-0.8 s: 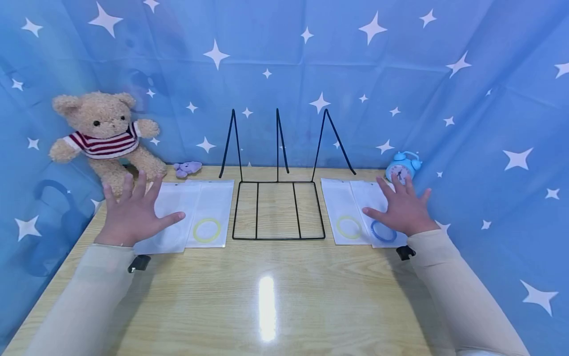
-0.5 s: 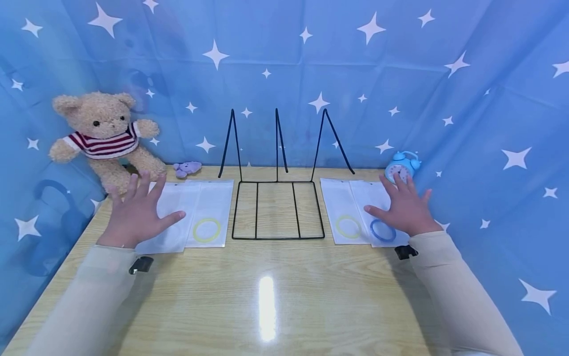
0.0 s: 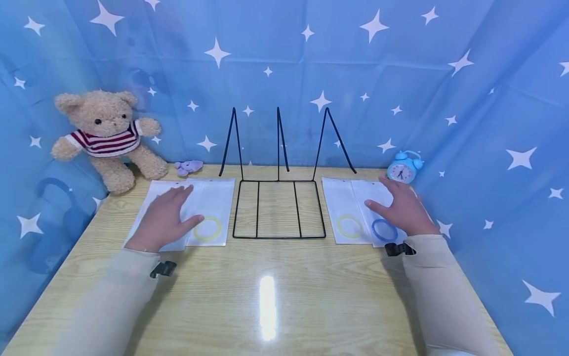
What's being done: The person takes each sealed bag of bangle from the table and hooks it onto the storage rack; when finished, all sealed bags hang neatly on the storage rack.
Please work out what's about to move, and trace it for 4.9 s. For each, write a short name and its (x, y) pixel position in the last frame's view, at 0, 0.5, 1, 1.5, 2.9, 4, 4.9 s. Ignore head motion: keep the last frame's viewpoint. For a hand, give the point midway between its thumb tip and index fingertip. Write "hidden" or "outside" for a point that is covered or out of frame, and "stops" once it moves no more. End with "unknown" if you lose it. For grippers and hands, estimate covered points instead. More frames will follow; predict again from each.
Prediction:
sealed bag with blue bangle: (377, 211) (377, 211) (377, 211) (377, 211) (380, 209) (380, 201) (376, 185)
left hand: (203, 201) (233, 207) (244, 213) (247, 217) unknown
right hand: (381, 188) (390, 188) (399, 192) (407, 202) (416, 220) (410, 208) (409, 197)

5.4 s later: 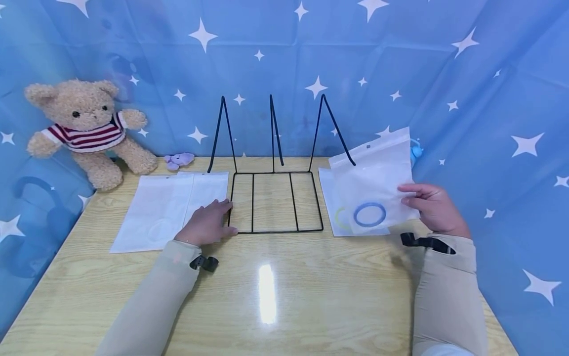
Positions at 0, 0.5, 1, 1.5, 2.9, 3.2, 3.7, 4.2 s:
sealed bag with blue bangle: (373, 183) (375, 192) (373, 195) (370, 194) (360, 191) (357, 184) (348, 179) (346, 179)
right hand: (406, 195) (408, 200) (406, 201) (404, 202) (394, 198) (392, 195) (382, 196) (374, 198)

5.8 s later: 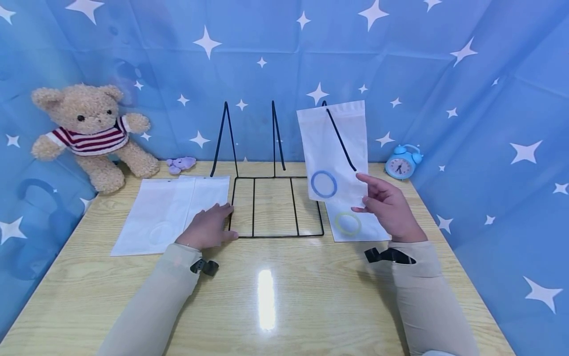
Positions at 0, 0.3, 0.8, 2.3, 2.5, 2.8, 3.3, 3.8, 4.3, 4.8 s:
sealed bag with blue bangle: (334, 153) (333, 150) (334, 150) (323, 140) stops
sealed bag with pale yellow bangle: (351, 216) (351, 216) (351, 216) (351, 216) (351, 216) (351, 216) (351, 216) (347, 205) stops
right hand: (367, 187) (364, 187) (362, 186) (378, 205) (379, 209) (378, 212) (377, 216) (378, 216) (377, 215) (380, 210)

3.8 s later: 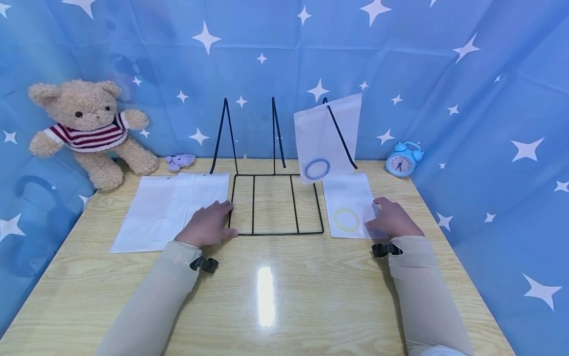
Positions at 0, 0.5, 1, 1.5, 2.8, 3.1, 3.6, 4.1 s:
sealed bag with pale yellow bangle: (350, 205) (351, 203) (353, 200) (355, 189) (405, 158) (410, 158) (384, 166) (355, 176)
right hand: (378, 214) (377, 213) (380, 208) (384, 197) (417, 182) (417, 181) (402, 184) (386, 188)

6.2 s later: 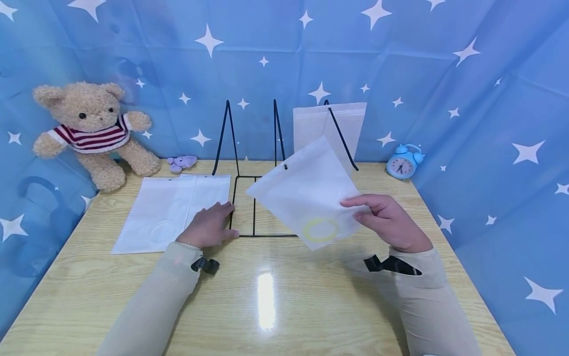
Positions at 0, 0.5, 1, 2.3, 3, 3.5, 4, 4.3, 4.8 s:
sealed bag with pale yellow bangle: (309, 194) (312, 192) (311, 191) (302, 173) (297, 159) (297, 153) (294, 154) (295, 153) (291, 148)
right hand: (356, 211) (356, 209) (353, 205) (346, 197) (337, 200) (333, 202) stops

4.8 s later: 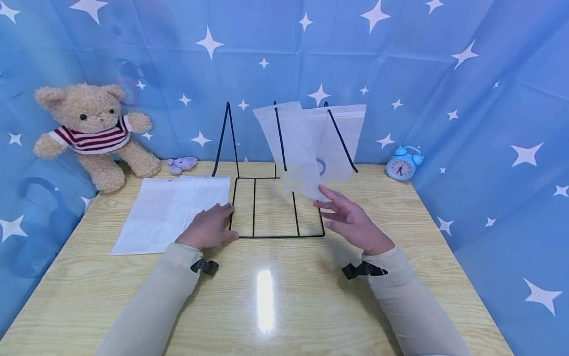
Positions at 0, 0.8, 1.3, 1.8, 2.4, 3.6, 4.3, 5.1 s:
sealed bag with white bangle: (156, 215) (156, 215) (156, 215) (156, 215) (156, 215) (162, 206) (174, 194) (188, 199)
right hand: (329, 204) (326, 220) stops

